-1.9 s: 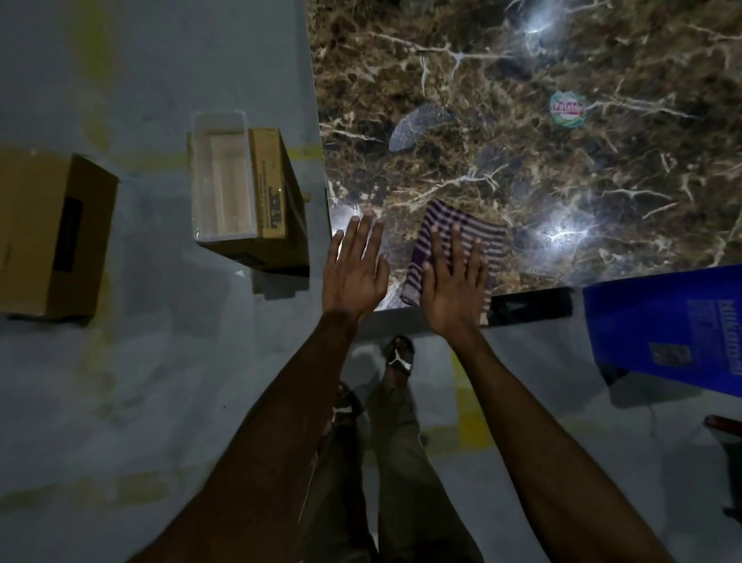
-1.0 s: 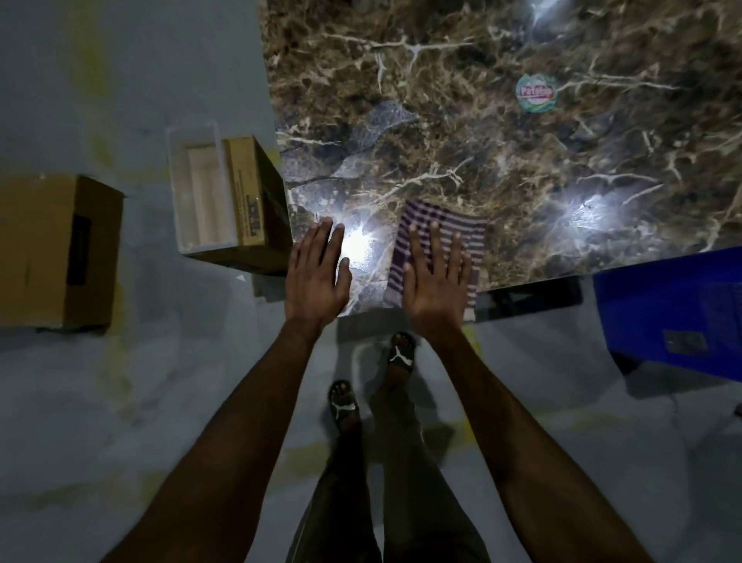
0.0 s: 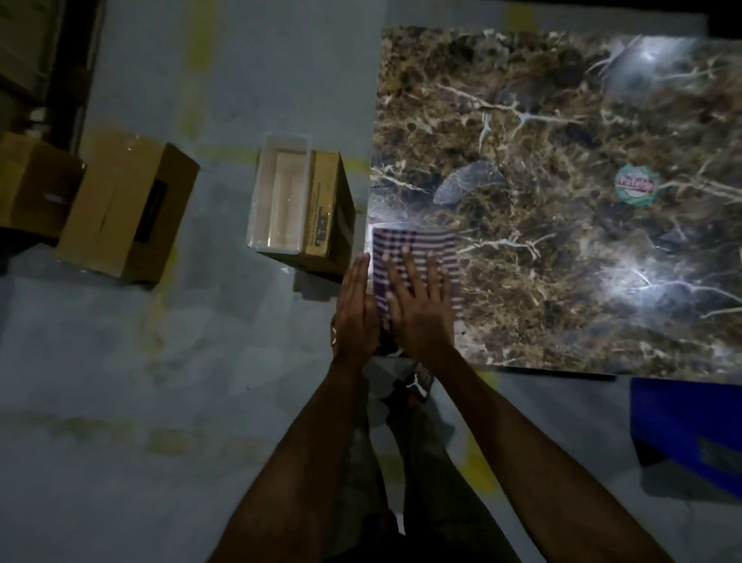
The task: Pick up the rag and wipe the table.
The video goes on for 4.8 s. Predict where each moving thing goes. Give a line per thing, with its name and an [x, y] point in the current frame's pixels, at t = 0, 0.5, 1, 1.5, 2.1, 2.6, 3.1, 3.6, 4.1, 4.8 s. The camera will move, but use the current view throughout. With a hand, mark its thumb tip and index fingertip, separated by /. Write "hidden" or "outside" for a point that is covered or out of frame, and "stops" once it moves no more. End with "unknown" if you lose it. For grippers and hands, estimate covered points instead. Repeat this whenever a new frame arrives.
purple and white checked rag: [416, 282] [411, 254] [398, 233] [392, 222] [393, 242] [406, 283] [423, 285] [450, 317] [493, 336] [549, 307]
left hand: [372, 289]/[364, 262] [366, 282]/[364, 253] [354, 270]/[357, 245] [342, 240]/[357, 250] [339, 243]/[366, 251] [345, 242]/[366, 250] [396, 307]/[375, 234] [377, 316]/[397, 262] [409, 346]/[420, 278] [423, 349]/[427, 278]
right hand: [395, 291]/[398, 258] [388, 264]/[398, 232] [375, 241]/[389, 210] [369, 224]/[382, 193] [373, 254]/[377, 222] [391, 305]/[385, 270] [401, 300]/[404, 264] [426, 329]/[434, 293] [465, 346]/[480, 310] [520, 308]/[541, 277]

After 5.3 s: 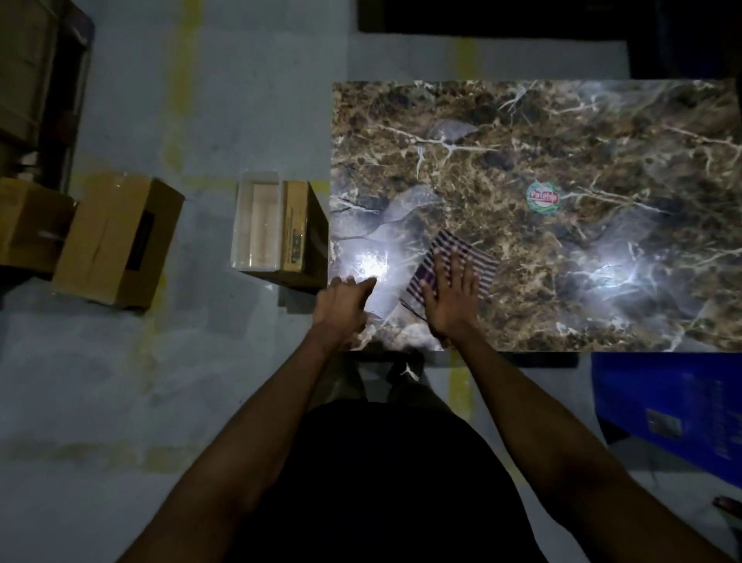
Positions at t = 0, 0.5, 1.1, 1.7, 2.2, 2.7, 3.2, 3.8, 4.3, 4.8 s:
purple and white checked rag: [450, 280] [412, 256] [357, 225] [353, 201] [350, 194] [381, 228] [405, 241] [426, 246] [467, 275] [470, 281]
left hand: [360, 316]/[372, 282] [325, 277]/[321, 243] [314, 246]/[325, 242] [316, 238]/[319, 224] [316, 250]/[322, 233] [346, 274]/[325, 232] [338, 286]/[337, 243] [354, 277]/[349, 246] [375, 317]/[369, 277] [374, 327]/[372, 281]
right hand: [427, 282]/[443, 256] [389, 258]/[408, 234] [336, 230]/[350, 203] [332, 210]/[339, 183] [330, 203]/[333, 177] [360, 237]/[366, 210] [387, 244]/[401, 220] [406, 251]/[418, 228] [444, 279]/[453, 251] [445, 287]/[453, 256]

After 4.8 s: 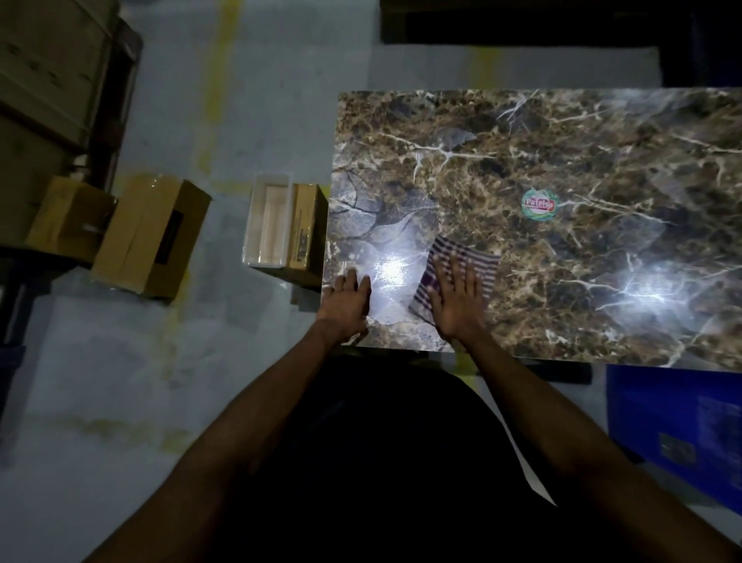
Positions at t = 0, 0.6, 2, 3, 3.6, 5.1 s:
purple and white checked rag: [457, 284] [381, 247] [345, 189] [339, 184] [353, 192] [434, 265]
left hand: [362, 323]/[363, 280] [328, 296]/[326, 256] [295, 196]/[318, 219] [292, 185]/[320, 207] [321, 216]/[328, 218] [364, 293]/[365, 251]
right hand: [432, 289]/[442, 260] [360, 254]/[366, 228] [324, 195]/[333, 168] [320, 188]/[330, 165] [335, 195]/[345, 173] [414, 267]/[423, 241]

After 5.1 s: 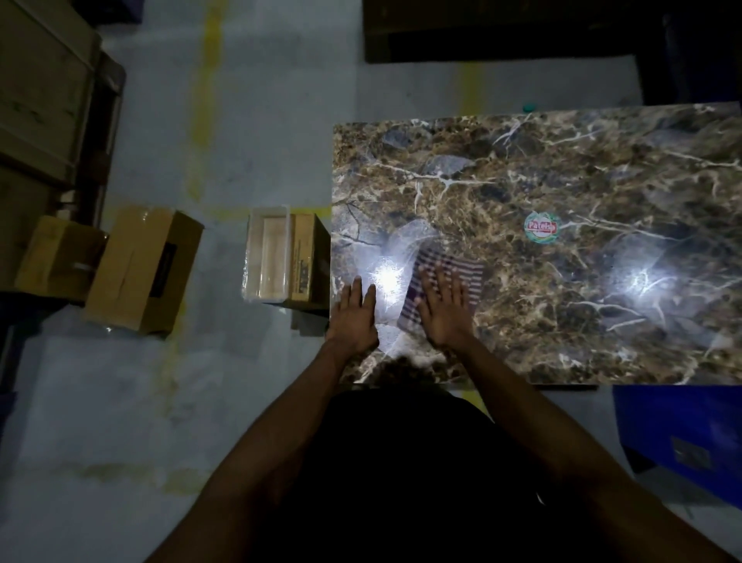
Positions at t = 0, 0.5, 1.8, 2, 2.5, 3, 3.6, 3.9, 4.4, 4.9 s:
purple and white checked rag: [442, 296] [452, 309] [476, 325] [445, 335] [431, 315] [414, 272] [381, 247] [392, 266] [378, 255] [369, 247]
left hand: [373, 329]/[370, 285] [379, 334]/[370, 288] [385, 346]/[372, 289] [385, 345]/[373, 289] [380, 348]/[371, 291] [349, 320]/[357, 288] [349, 269]/[334, 246] [351, 272]/[332, 228] [337, 261]/[327, 215] [339, 257]/[326, 215]
right hand: [422, 300]/[428, 272] [432, 316]/[434, 288] [453, 328]/[458, 298] [425, 344]/[424, 313] [411, 324]/[412, 295] [394, 279]/[397, 253] [360, 257]/[364, 233] [374, 275]/[373, 251] [364, 268]/[359, 243] [354, 258]/[349, 233]

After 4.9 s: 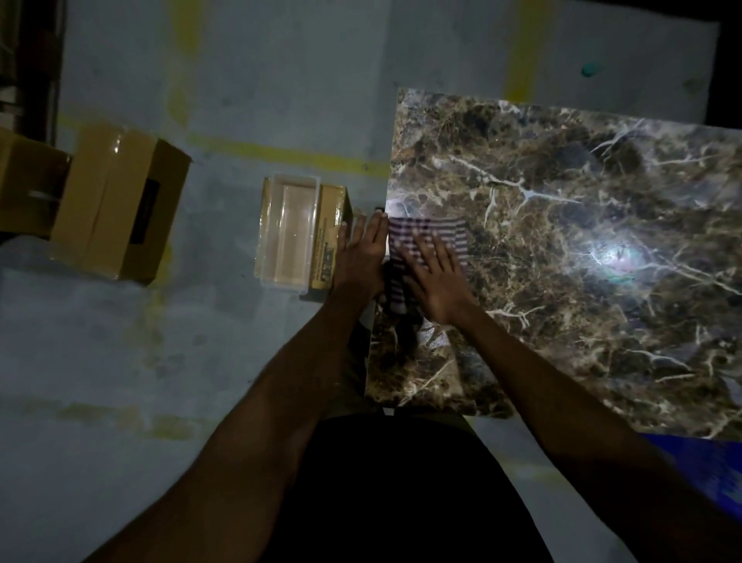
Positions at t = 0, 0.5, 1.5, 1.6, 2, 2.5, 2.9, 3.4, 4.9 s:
purple and white checked rag: [429, 265] [426, 271] [502, 331] [484, 350] [521, 369] [544, 385] [515, 405] [468, 361] [435, 201]
left hand: [390, 270]/[380, 216] [395, 280]/[380, 223] [405, 379]/[408, 334] [413, 389]/[414, 341] [424, 399]/[422, 357] [419, 436]/[416, 395] [421, 441]/[417, 399] [401, 370]/[395, 338] [374, 266]/[379, 206]
right hand: [409, 275]/[406, 243] [405, 279]/[405, 247] [481, 336]/[484, 302] [463, 360]/[462, 326] [499, 373]/[503, 338] [523, 391]/[529, 353] [494, 416]/[491, 379] [454, 374]/[444, 344] [413, 204]/[427, 175]

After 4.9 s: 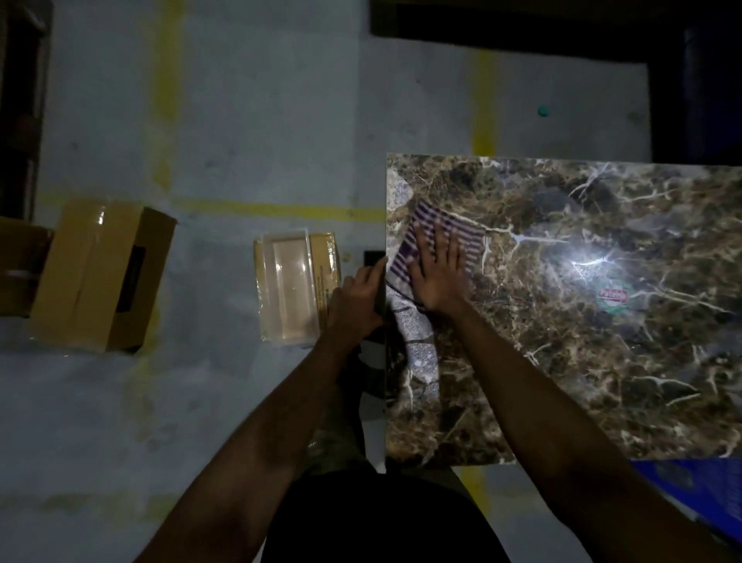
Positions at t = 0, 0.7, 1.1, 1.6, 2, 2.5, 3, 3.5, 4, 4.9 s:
purple and white checked rag: [435, 254] [425, 218] [424, 237] [431, 178] [450, 209] [516, 319] [473, 305] [476, 330] [458, 322] [456, 277]
left hand: [382, 322]/[381, 263] [386, 304]/[378, 250] [386, 313]/[382, 246] [395, 317]/[401, 246] [395, 297]/[402, 254] [397, 327]/[407, 269] [428, 365]/[414, 297] [427, 372]/[417, 307] [426, 368]/[416, 305] [452, 344]/[416, 288]
right hand: [414, 259]/[423, 230] [404, 220]/[409, 193] [404, 241]/[402, 213] [411, 177]/[414, 149] [430, 211]/[437, 189] [496, 321]/[500, 291] [456, 311]/[449, 281] [458, 336]/[451, 305] [438, 327]/[436, 295] [434, 286]/[429, 255]

